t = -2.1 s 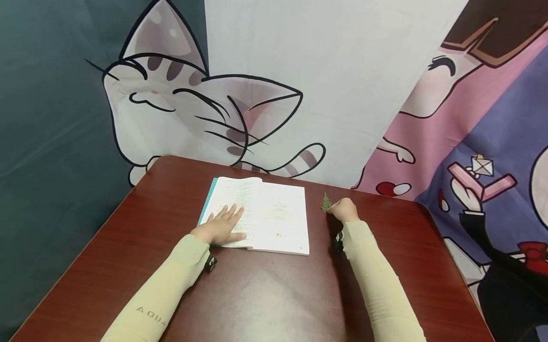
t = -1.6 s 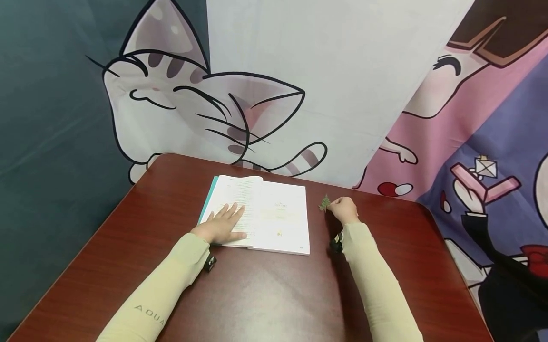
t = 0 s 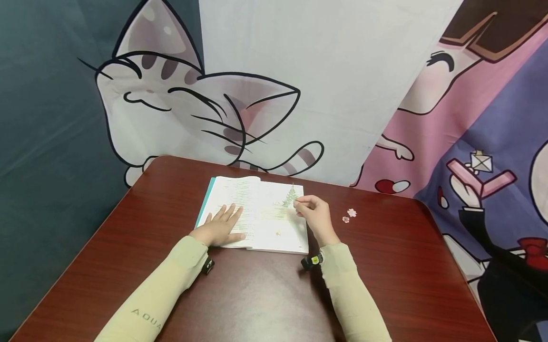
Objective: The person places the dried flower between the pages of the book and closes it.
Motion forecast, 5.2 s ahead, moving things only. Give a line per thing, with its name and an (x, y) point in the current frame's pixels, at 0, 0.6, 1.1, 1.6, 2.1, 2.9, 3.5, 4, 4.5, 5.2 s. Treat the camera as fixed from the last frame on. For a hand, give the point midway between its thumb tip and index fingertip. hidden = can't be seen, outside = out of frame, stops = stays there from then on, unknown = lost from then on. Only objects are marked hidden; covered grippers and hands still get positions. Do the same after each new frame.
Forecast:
green pressed fern leaf: (290, 199) (279, 203) stops
right hand: (295, 202) (283, 205) (279, 208) (279, 210) (281, 210) (301, 209) (303, 213) (305, 209) (304, 198) (273, 202)

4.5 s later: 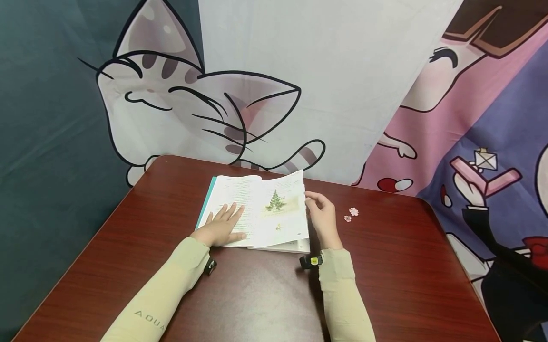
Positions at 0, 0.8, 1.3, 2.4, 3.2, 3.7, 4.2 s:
right hand: (305, 197) (274, 201) (261, 208) (256, 205) (255, 205) (257, 206) (260, 209)

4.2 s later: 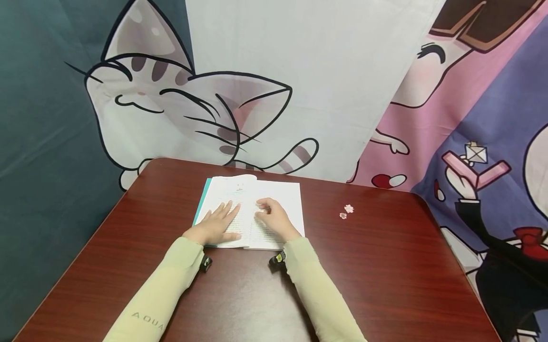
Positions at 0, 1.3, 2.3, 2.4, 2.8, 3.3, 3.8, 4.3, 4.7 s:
small dark pink dried flower: (343, 216) hidden (341, 215) (341, 215) (340, 215) (339, 214) (331, 210) (318, 205) (308, 202)
right hand: (255, 209) (326, 204) (345, 216) (345, 216) (344, 216) (343, 216) (333, 212) (320, 208) (311, 205)

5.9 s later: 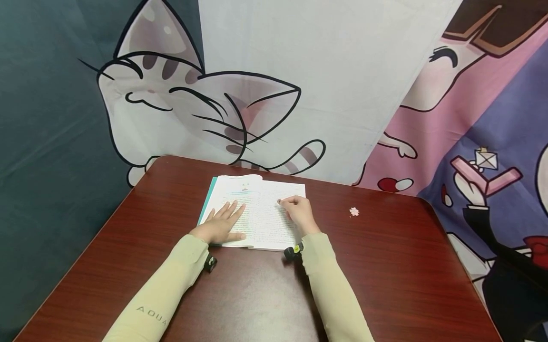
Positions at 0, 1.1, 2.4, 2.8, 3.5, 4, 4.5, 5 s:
right hand: (280, 204) (278, 206) (305, 212) (305, 212) (306, 210) (306, 208) stops

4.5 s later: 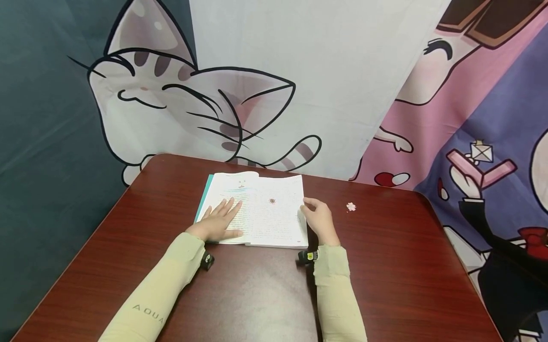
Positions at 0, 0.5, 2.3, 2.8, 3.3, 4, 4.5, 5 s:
right hand: (302, 203) (303, 201) (251, 208) (249, 208) (249, 208) (251, 208) (268, 205) (308, 197)

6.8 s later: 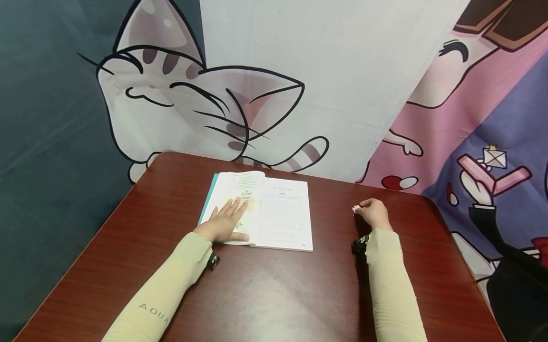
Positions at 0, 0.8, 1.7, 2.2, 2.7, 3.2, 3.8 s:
light pink dried flower: (356, 209) (354, 210) (340, 209) (323, 208) (304, 207) (290, 207) (278, 207)
right hand: (359, 210) (356, 212) (344, 209) (325, 208) (307, 209) (292, 209) (280, 208)

